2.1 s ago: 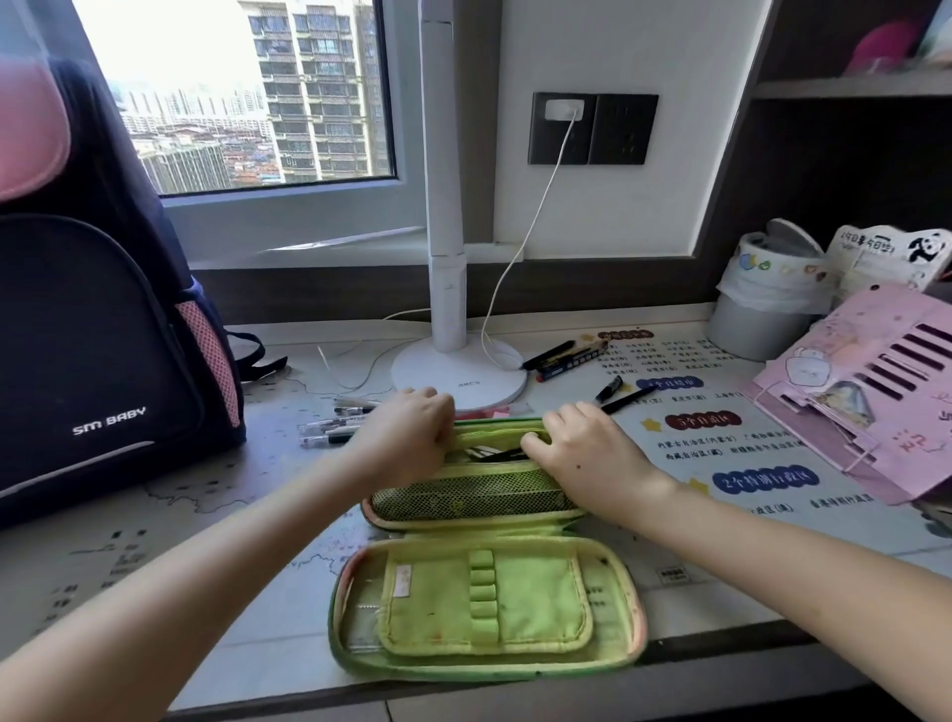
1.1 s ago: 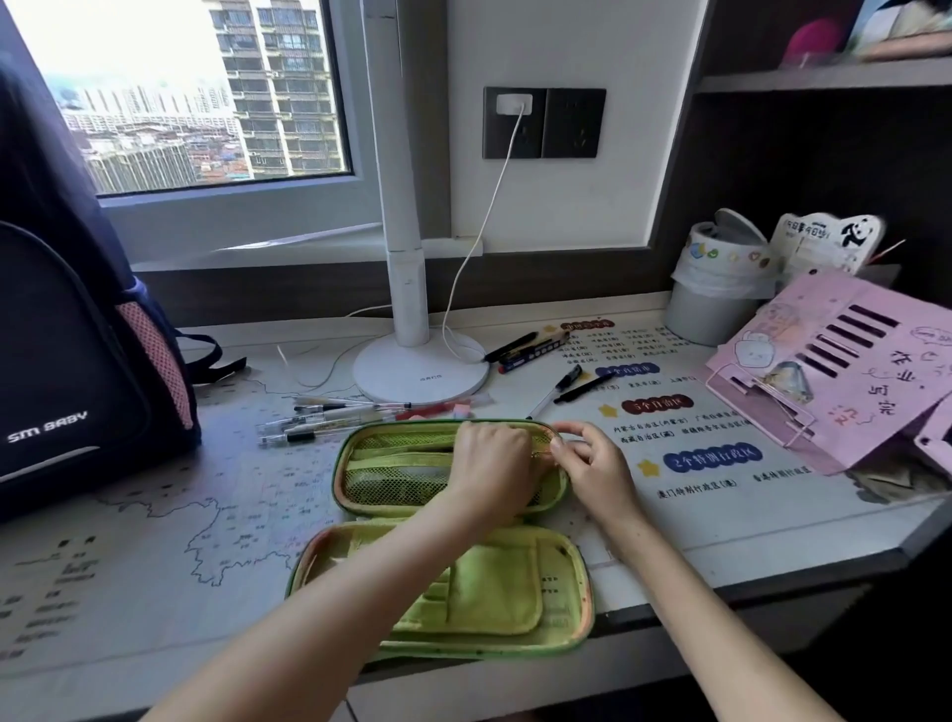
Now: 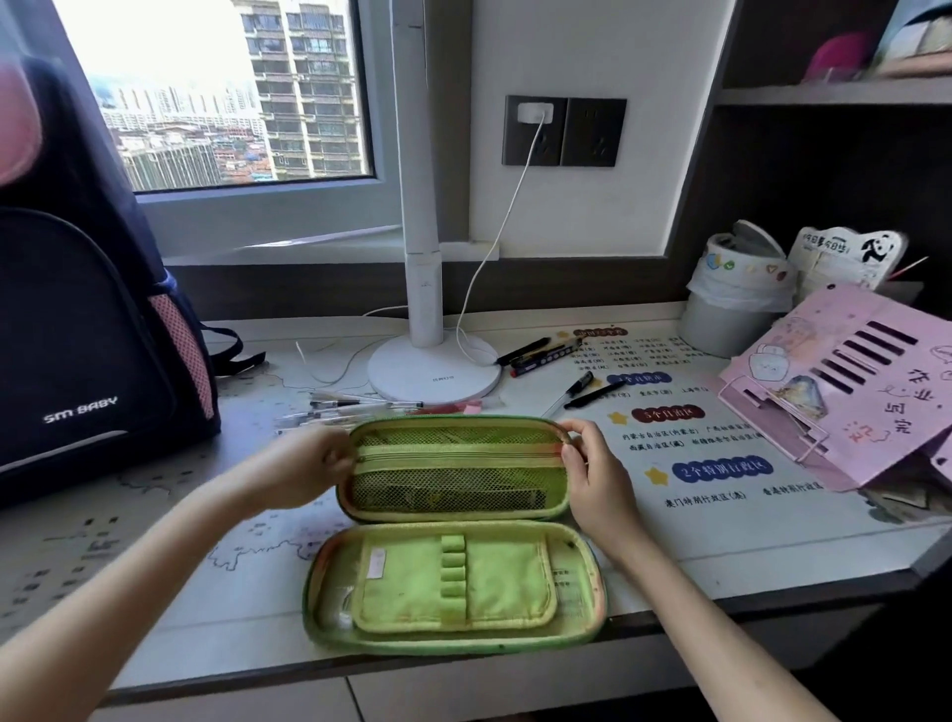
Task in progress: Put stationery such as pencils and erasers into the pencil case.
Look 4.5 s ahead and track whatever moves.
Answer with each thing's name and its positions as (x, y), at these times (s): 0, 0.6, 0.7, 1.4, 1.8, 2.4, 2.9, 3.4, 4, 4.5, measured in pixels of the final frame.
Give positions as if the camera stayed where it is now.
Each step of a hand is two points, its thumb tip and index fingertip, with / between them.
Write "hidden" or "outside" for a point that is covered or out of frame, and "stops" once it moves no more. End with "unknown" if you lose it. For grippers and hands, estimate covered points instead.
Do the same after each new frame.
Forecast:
slim black pen: (595, 395) (577, 401) (588, 396) (375, 549) (431, 547) (431, 539) (423, 572) stops
clear gel pen with black cap: (570, 393) (570, 393) (570, 393) (570, 393) (570, 393) (547, 401) (487, 458) (384, 549) (422, 565) (421, 567)
left hand: (354, 458)/(343, 468) (365, 466)/(361, 465) (367, 443)/(363, 446) (343, 538)/(355, 535) (419, 550)/(423, 536) (412, 535)/(418, 534) (448, 490)/(460, 484) (319, 550)/(336, 540) (426, 567)/(434, 548) (345, 426)/(347, 415)
right hand: (565, 444)/(554, 431) (603, 390)/(595, 392) (615, 395)/(604, 387) (489, 494)/(489, 474) (497, 499)/(491, 484) (581, 389)/(574, 399) (460, 478)/(456, 470) (500, 510)/(500, 502) (505, 514)/(501, 510) (500, 513)/(496, 511)

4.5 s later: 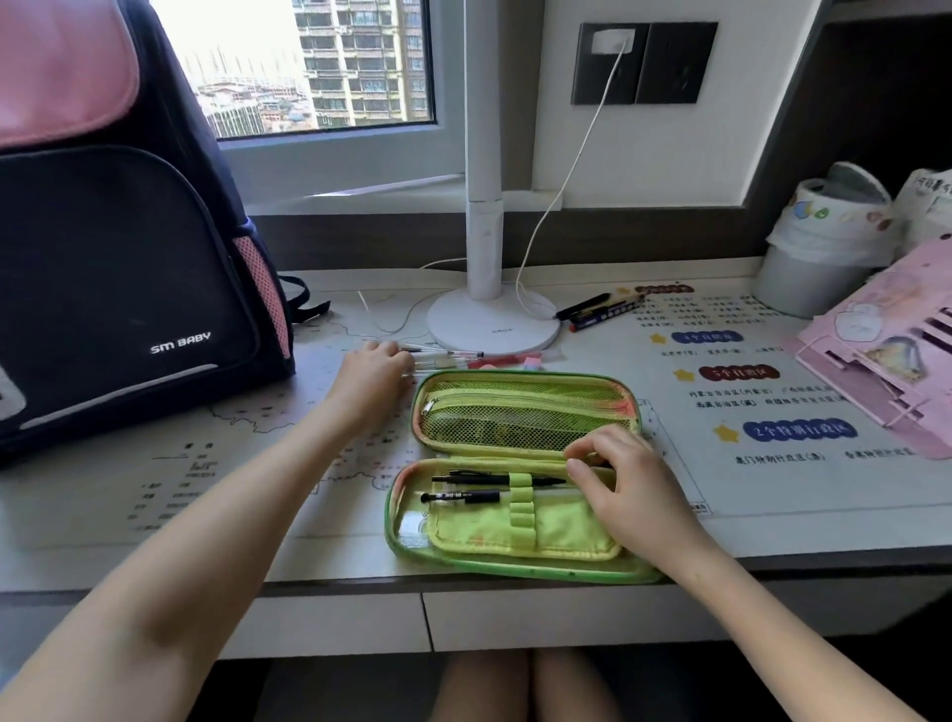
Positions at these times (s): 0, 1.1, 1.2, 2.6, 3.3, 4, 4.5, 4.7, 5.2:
clear gel pen with black grip: (409, 371) (507, 501) (528, 505) (500, 505) stops
white and clear pen: (409, 365) (409, 365) (409, 365) (422, 514) (501, 523) (490, 522) stops
white pen with clear clip: (419, 358) (419, 358) (419, 358) (419, 358) (419, 358) (399, 359) (392, 421) (423, 533) (482, 539)
left hand: (409, 372)/(410, 362) (493, 513)/(489, 512) (515, 511)/(510, 509) (391, 499)/(381, 502) (495, 514)/(485, 522) (372, 357)/(384, 346) (362, 423)/(362, 418) (380, 525)/(380, 520) (450, 524)/(448, 529)

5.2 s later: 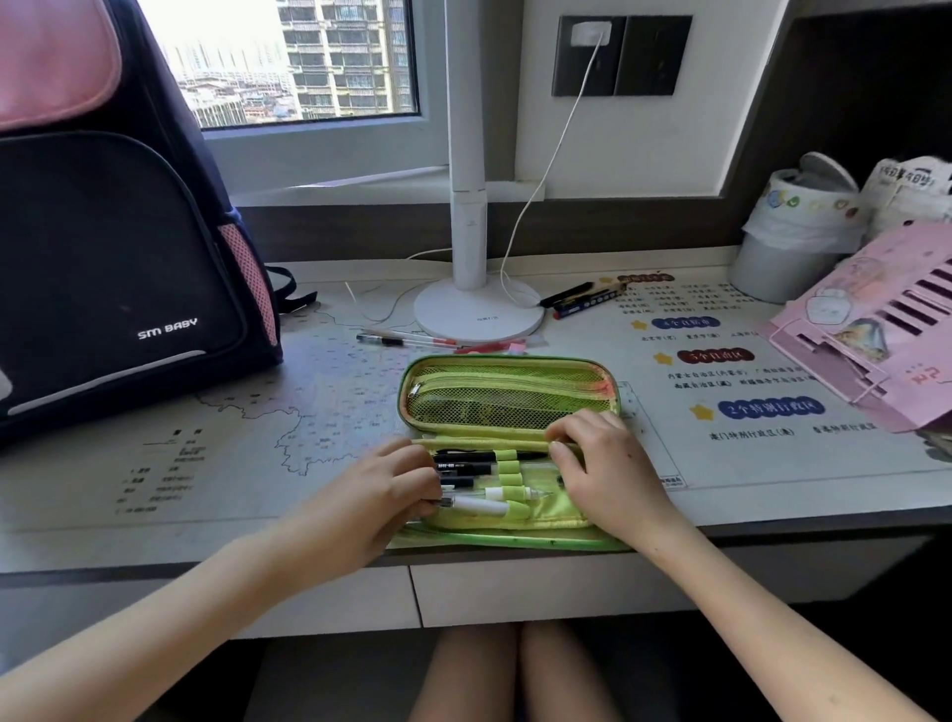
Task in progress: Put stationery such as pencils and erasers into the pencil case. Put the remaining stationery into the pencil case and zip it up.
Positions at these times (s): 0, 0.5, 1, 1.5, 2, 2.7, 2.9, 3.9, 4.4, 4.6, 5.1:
white pen with clear clip: (464, 505) (493, 509) (451, 501) stops
clear pen with red end: (416, 338) (416, 338) (416, 338) (417, 338) (450, 396) (515, 509) (512, 519) (451, 524) (493, 529) stops
clear pen with black grip and tip: (405, 342) (405, 342) (405, 342) (406, 341) (441, 397) (506, 501) (505, 507) (423, 355) (494, 472) (497, 473) (477, 488)
left hand: (435, 498)/(433, 503) (472, 505)/(466, 505) (429, 455)/(437, 411) (394, 341)/(401, 330) (392, 332)/(400, 329) (417, 535)/(477, 484) (464, 503)/(501, 457) (424, 391)/(426, 406) (471, 469)/(494, 447) (467, 465)/(492, 433) (489, 298)/(500, 298)
right hand: (552, 437)/(542, 434) (551, 439)/(539, 437) (558, 483)/(554, 469) (544, 341)/(536, 335) (553, 335)/(548, 328) (564, 424)/(546, 417) (538, 483)/(528, 483) (453, 509)/(461, 508) (594, 432)/(592, 450) (614, 421)/(615, 444) (632, 303)/(615, 287)

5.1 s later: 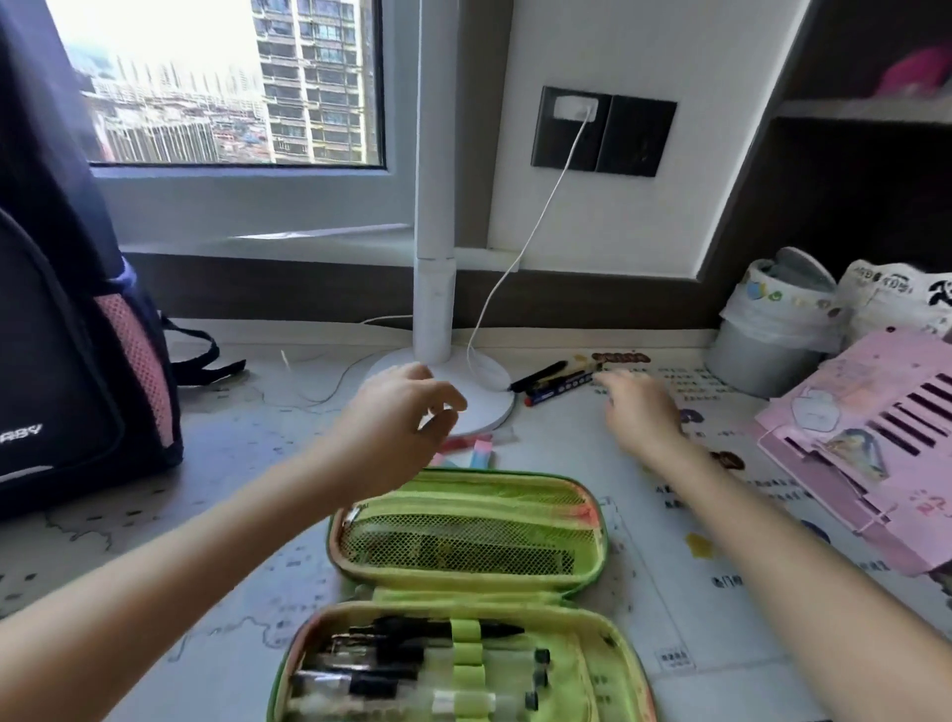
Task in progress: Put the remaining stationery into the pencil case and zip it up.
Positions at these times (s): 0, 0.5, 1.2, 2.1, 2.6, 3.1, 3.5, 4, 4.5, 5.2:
green pencil case: (467, 603) (467, 603) (467, 603) (467, 603) (467, 603) (467, 603) (467, 603) (467, 603) (486, 597) (479, 591)
black pen and yellow pencil bunch: (540, 377) (553, 363) (574, 345) (433, 646) (422, 651) stops
blue dotted pencil and black pen bunch: (561, 386) (559, 392) (611, 415) (445, 559) (405, 579) (429, 691) (431, 691) (423, 721) outside outside
pink pen with clear cap: (469, 441) (469, 441) (469, 441) (469, 441) (469, 441) (469, 441) (469, 441) (469, 441) (461, 439) (417, 642)
left hand: (456, 401)/(469, 399) (537, 363)/(534, 360) (548, 358)/(542, 363) (369, 627)/(401, 595) (301, 551)/(347, 526) (374, 685)/(417, 609) (360, 699)/(352, 686) outside (385, 458)/(382, 454) (365, 464)/(380, 467)
right hand: (616, 394)/(595, 373) (586, 378)/(569, 367) (656, 433)/(640, 424) (489, 594)/(514, 619) (453, 577)/(460, 593) (460, 710)/(447, 665) (469, 685)/(471, 671) (431, 685)/(420, 673) (504, 421)/(505, 418) (505, 655)/(525, 668)

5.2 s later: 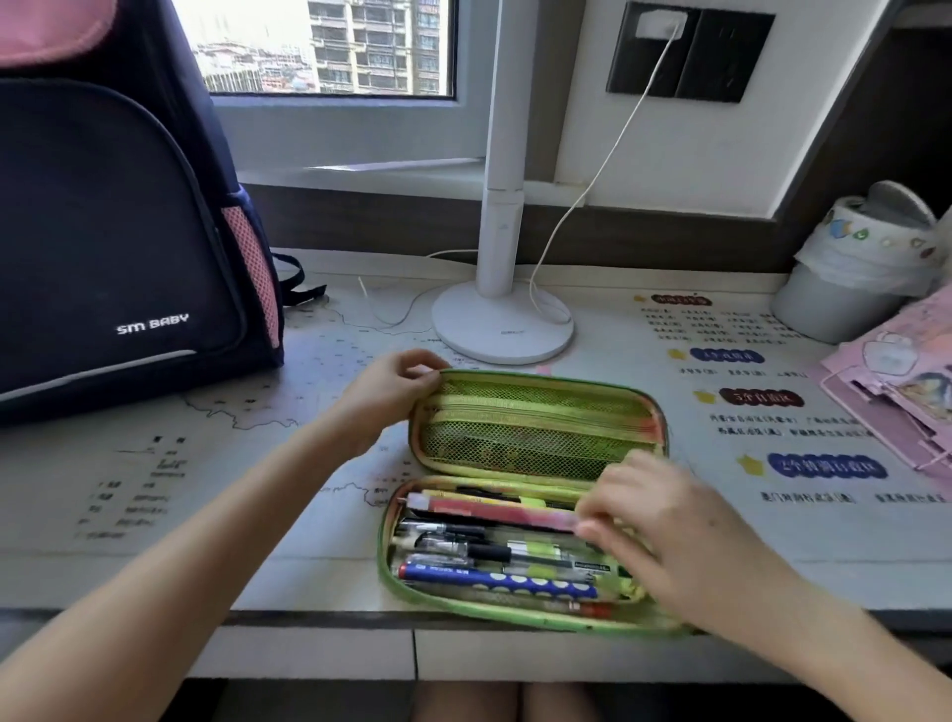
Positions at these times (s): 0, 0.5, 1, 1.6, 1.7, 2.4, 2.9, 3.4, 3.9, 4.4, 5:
green pencil case: (535, 496) (539, 526) (540, 530) (527, 503) (521, 501) (528, 504) (545, 547) (522, 529) (548, 472) (549, 476) (556, 496)
pink pen with clear cap: (494, 511) (495, 539) (495, 539) (495, 539) (495, 539) (495, 539) hidden hidden hidden hidden hidden
pair of pink and blue erasers: (540, 371) (540, 371) (504, 382) (693, 468) (669, 529) (660, 562) (651, 562) hidden hidden hidden hidden
left hand: (440, 375)/(455, 377) (442, 485)/(467, 437) (443, 494)/(466, 448) (455, 388)/(465, 382) (464, 380)/(468, 380) (493, 401)/(488, 391) (483, 569)/(495, 514) (466, 591)/(478, 508) (476, 384)/(486, 414) (434, 426)/(455, 427) (391, 546)/(395, 561)
right hand: (573, 522)/(587, 540) (632, 383)/(627, 390) (492, 398)/(513, 382) (665, 466)/(718, 500) (645, 521)/(707, 549) (620, 561)/(611, 533) (660, 528)/(621, 460) (572, 617)/(561, 514) (521, 534)/(522, 448) (521, 532)/(524, 452) (525, 533)/(530, 460)

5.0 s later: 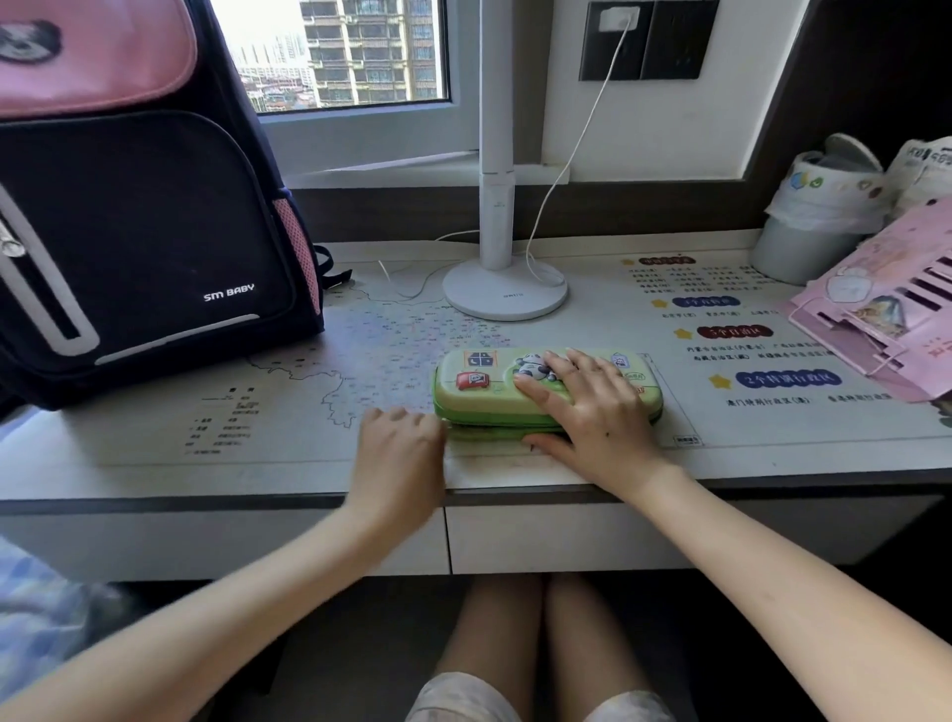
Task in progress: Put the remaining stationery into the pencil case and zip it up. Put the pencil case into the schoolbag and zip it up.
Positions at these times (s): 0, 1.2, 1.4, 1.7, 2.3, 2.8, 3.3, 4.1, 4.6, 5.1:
green pencil case: (546, 392) (561, 382) (561, 377) (566, 361) (683, 311) (680, 322) stops
navy and pink schoolbag: (146, 193) (146, 193) (146, 193) (146, 193) (146, 193) (115, 213) (110, 214) (337, 250) (308, 150) (348, 260)
left hand: (423, 448)/(427, 458) (520, 358)/(527, 351) (521, 360)/(528, 350) (519, 348)/(530, 334) (327, 229)/(320, 190) outside outside (64, 9)/outside (349, 187)/(245, 1) (286, 282)/(266, 186)
right hand: (528, 438)/(528, 380) (683, 429)/(692, 435) (643, 361)/(641, 360) (553, 374)/(540, 314) (608, 310)/(619, 268) (306, 187)/(342, 154) outside/(293, 44) outside outside (497, 188)/(464, 188)

